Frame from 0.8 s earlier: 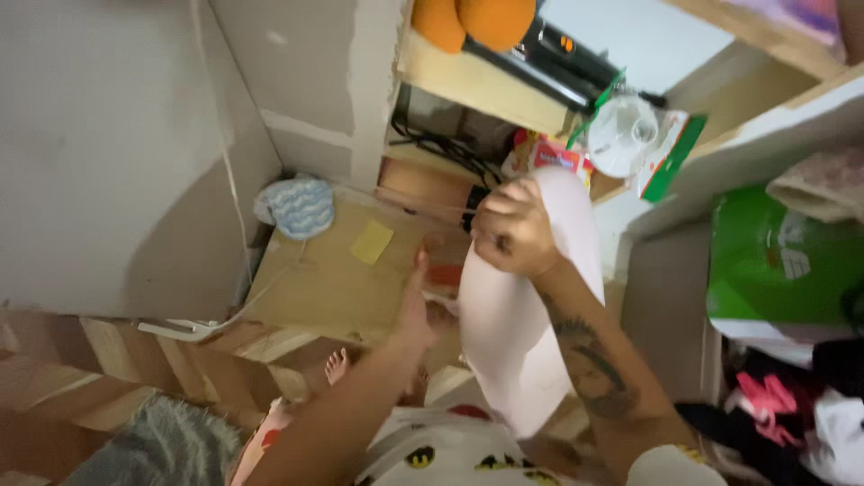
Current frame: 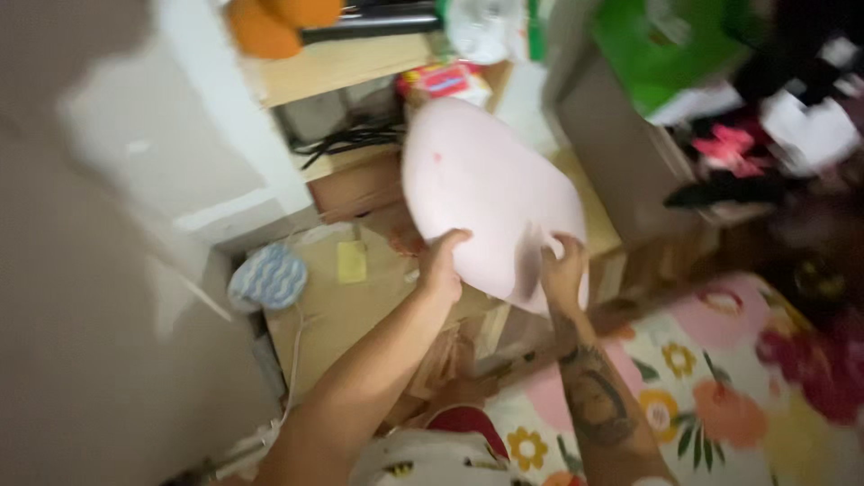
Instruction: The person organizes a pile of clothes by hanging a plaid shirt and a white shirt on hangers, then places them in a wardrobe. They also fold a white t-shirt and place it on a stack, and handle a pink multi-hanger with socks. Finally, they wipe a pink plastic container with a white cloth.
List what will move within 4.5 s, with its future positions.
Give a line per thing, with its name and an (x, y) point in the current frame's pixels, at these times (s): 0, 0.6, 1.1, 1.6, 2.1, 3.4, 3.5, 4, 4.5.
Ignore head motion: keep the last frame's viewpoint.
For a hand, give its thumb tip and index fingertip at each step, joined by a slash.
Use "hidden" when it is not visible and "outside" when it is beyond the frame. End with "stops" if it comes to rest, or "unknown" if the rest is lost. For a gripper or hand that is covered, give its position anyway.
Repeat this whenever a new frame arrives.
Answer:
pink oval ironing board: (494, 203) (449, 263) (425, 247) (409, 240) (415, 236) (416, 243) (416, 242) (429, 248) (451, 237)
orange-red plastic item: (405, 243) hidden hidden hidden hidden hidden hidden hidden (557, 284)
left hand: (466, 235)/(460, 226) (405, 318)/(403, 313) (351, 324)/(356, 310) (340, 316)/(346, 302) (332, 298)/(333, 288) (403, 312)/(362, 301) (452, 324)/(430, 293) (561, 315)/(572, 292) (566, 318)/(578, 296)
right hand: (540, 247)/(553, 239) (608, 332)/(572, 295) (579, 258)/(540, 247) (555, 264)/(528, 256) (534, 248)/(512, 243) (570, 261)/(556, 266) (566, 273)/(555, 272) (521, 318)/(533, 307) (591, 318)/(585, 316)

